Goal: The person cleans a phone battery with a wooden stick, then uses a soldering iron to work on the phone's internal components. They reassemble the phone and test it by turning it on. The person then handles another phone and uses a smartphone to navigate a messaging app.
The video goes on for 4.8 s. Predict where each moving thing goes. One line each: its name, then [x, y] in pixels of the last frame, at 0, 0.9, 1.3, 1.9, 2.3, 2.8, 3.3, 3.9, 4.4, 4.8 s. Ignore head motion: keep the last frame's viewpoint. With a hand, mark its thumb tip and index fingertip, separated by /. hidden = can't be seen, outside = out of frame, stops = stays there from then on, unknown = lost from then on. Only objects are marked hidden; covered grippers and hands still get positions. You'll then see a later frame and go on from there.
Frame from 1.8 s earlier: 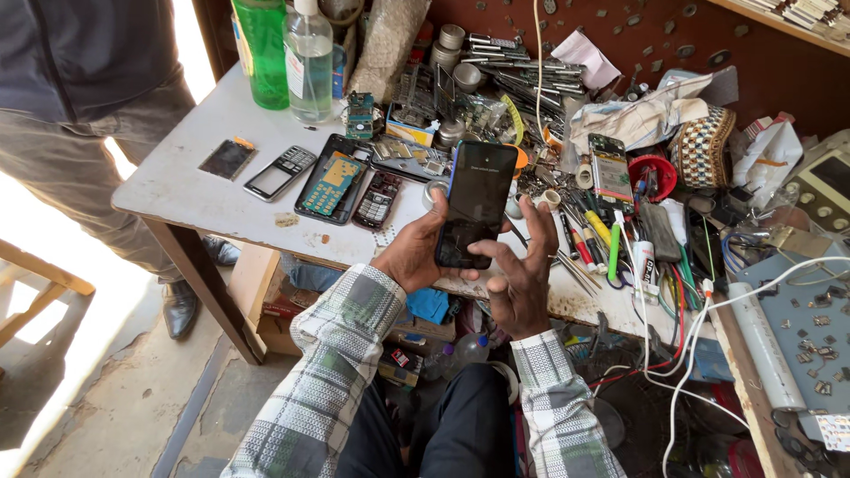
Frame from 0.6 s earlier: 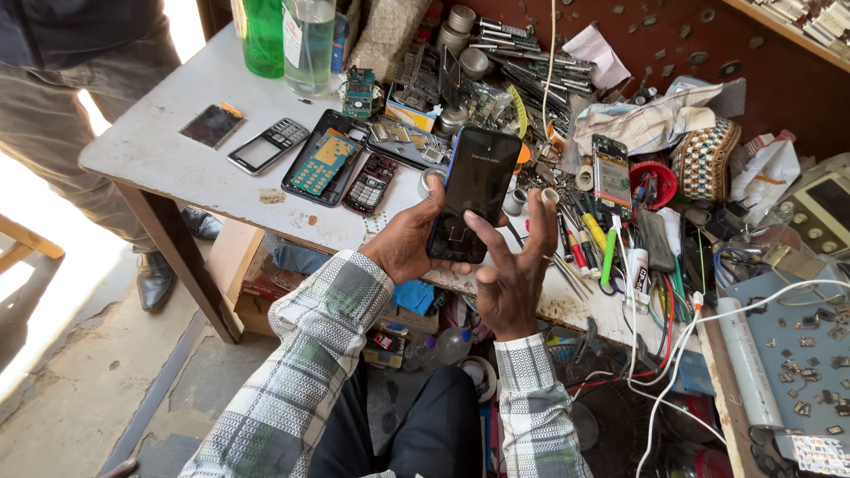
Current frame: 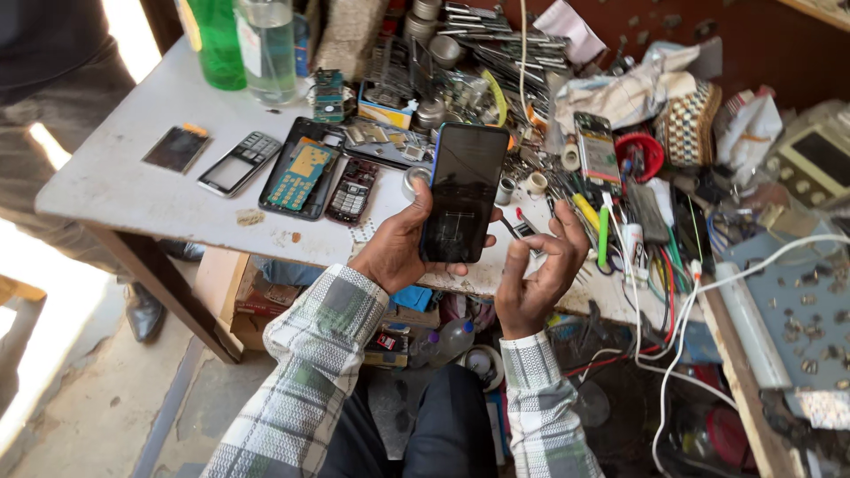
blue-edged smartphone: [464, 194] [465, 192] [469, 195] [469, 194] [463, 187] [455, 187] [448, 187] [455, 192] [458, 196] [460, 200]
left hand: [418, 180]/[481, 192] [421, 177]/[481, 198] [424, 181]/[480, 201] [426, 178]/[483, 186] [418, 176]/[477, 182] [404, 175]/[471, 185] [397, 175]/[466, 180] [405, 178]/[472, 186] [407, 180]/[470, 192] [409, 183]/[471, 197]
right hand: [521, 245]/[530, 232] [486, 252]/[506, 206] [493, 270]/[507, 207] [534, 242]/[535, 232] [504, 252]/[546, 197] [471, 248]/[535, 186] [476, 252]/[535, 189] [468, 259]/[524, 192] [476, 274]/[482, 223] [483, 279]/[472, 222]

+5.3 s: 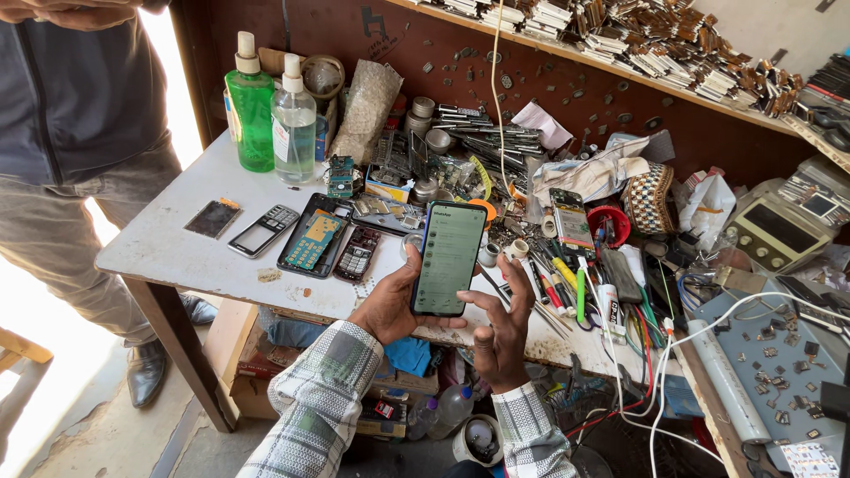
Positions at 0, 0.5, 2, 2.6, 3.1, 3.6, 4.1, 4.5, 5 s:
blue-edged smartphone: [448, 259] [447, 259] [448, 259] [444, 256] [445, 257] [445, 255] [443, 257] [436, 248] [437, 245]
right hand: [482, 328]/[464, 292] [475, 326]/[468, 273] [482, 314]/[477, 264] [471, 291]/[467, 249] [458, 269]/[457, 223] [486, 283]/[492, 272] [478, 289]/[480, 282] [468, 300]/[469, 282] [457, 321]/[452, 293]

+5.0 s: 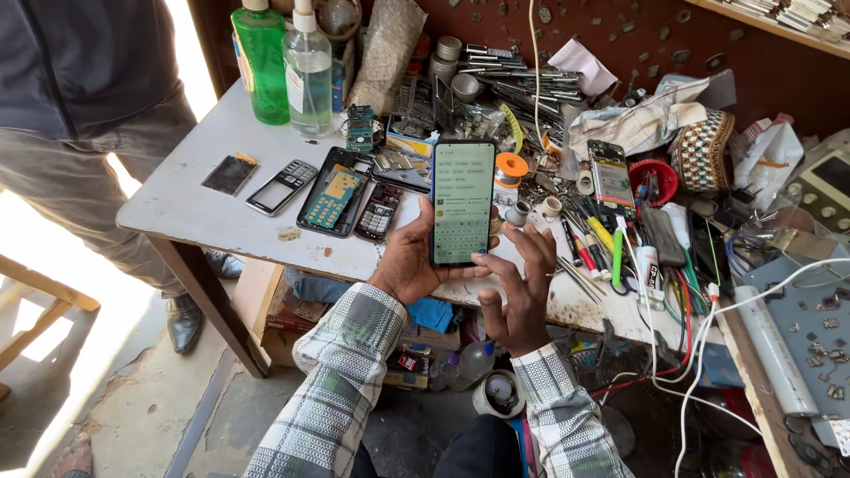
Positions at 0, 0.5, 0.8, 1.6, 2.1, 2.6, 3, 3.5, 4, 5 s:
right hand: [485, 286]/[480, 256] [462, 314]/[452, 266] [454, 312]/[445, 261] [490, 271]/[494, 256] [500, 287]/[492, 247] [523, 262]/[519, 251] [522, 280]/[497, 255] [531, 283]/[496, 254] [537, 273]/[502, 292] [503, 284]/[483, 244]

